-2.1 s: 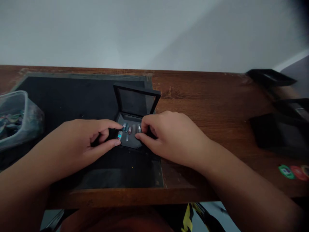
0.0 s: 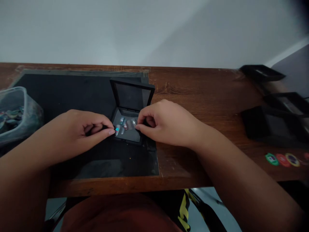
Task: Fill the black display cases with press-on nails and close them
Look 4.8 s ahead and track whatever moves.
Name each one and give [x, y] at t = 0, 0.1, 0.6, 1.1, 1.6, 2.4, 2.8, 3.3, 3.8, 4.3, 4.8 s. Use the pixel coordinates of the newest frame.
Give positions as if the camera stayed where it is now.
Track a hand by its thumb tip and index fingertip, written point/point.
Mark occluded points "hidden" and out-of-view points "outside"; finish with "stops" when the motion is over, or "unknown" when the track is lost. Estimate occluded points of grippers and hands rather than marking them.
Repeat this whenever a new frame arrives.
small pink press-on nail: [126, 126] [126, 126] [126, 126] [124, 128] [124, 128] [128, 129] [128, 130] [129, 124] [130, 122] stops
left hand: [112, 131]/[111, 132] [113, 131]/[113, 131] [116, 133]/[111, 134] [117, 132]/[115, 132] [119, 134]/[121, 132] [121, 134]/[125, 131] [119, 133]/[123, 128] [116, 129]/[119, 126] [117, 129]/[118, 127] [117, 130]/[121, 128] [117, 130]/[122, 127]
right hand: [139, 126]/[141, 129] [139, 127]/[140, 130] [137, 125]/[132, 120] [134, 131]/[124, 130] [135, 129]/[130, 125] [133, 131]/[128, 129] [132, 132]/[128, 130] [133, 127]/[129, 124] [134, 124]/[130, 122] [133, 124]/[129, 120] [140, 127]/[137, 118]

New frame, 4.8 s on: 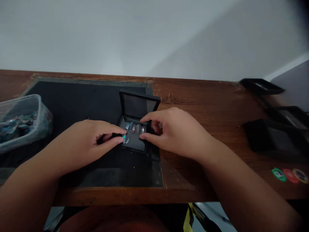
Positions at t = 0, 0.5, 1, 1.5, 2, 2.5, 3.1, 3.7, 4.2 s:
left hand: [122, 138]/[126, 134] [121, 137]/[125, 130] [122, 138]/[119, 139] [122, 141]/[122, 137] [123, 141]/[124, 137] [124, 142]/[125, 138] [122, 140]/[124, 137] [122, 138]/[124, 135] [121, 136]/[124, 131]
right hand: [144, 135]/[141, 126] [146, 133]/[144, 127] [143, 131]/[142, 126] [143, 133]/[141, 127] [142, 133]/[141, 126] [135, 144]/[132, 141] [132, 150]/[128, 147] [132, 147]/[130, 141] [132, 145]/[131, 141]

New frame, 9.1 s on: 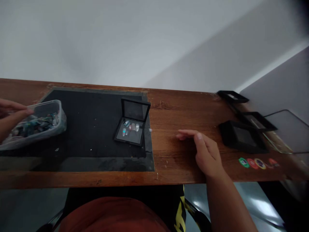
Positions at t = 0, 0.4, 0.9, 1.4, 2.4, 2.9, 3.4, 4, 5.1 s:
dark teal press-on nail with white mark: hidden hidden hidden [127, 118] [132, 121] [130, 127] [126, 127] stops
translucent lilac press-on nail: hidden hidden [118, 125] [118, 124] [115, 121] [101, 112] [98, 122] hidden hidden
right hand: [194, 131]/[178, 131] [197, 133]/[180, 130] [120, 138]/[128, 130] [121, 121]/[125, 128] [133, 120]/[134, 128] [132, 126]/[125, 127] [129, 124]/[126, 127] [124, 123]/[131, 127] [124, 124]/[130, 130]

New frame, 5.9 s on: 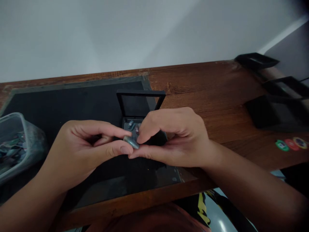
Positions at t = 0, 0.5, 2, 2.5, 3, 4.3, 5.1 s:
dark teal press-on nail with white mark: [132, 142] [140, 145] [142, 140] stops
olive shimmer press-on nail: hidden [127, 140] [123, 125] [127, 129] hidden [139, 146] [140, 154]
left hand: [132, 141]/[130, 134] [133, 141]/[130, 138] [119, 126]/[112, 116] [126, 130]/[118, 122] unknown
right hand: [126, 154]/[142, 150] [128, 155]/[129, 149] [145, 144]/[145, 149] [147, 140]/[146, 142] [136, 148]/[142, 145] [142, 163]/[142, 155] [139, 167]/[137, 150]

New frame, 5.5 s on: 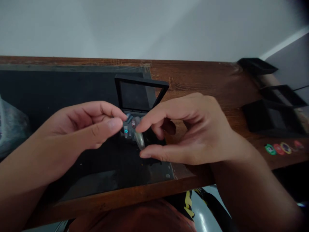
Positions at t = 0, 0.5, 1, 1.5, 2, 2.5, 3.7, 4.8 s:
translucent lilac press-on nail: hidden [96, 124] [105, 129] [116, 135] [123, 138] [125, 139] [151, 130] [150, 140]
left hand: [121, 112]/[121, 117] [106, 138]/[117, 111] [114, 138]/[122, 105] [127, 144]/[138, 127] [135, 143]/[141, 140] [141, 144]/[145, 140] [131, 131]/[132, 104] [124, 118]/[114, 90]
right hand: [136, 155]/[137, 137] [142, 146]/[143, 135] [140, 149]/[139, 132] [134, 146]/[136, 131] [138, 152]/[121, 136] [133, 150]/[120, 138] [150, 137]/[150, 131] [157, 133]/[148, 137]

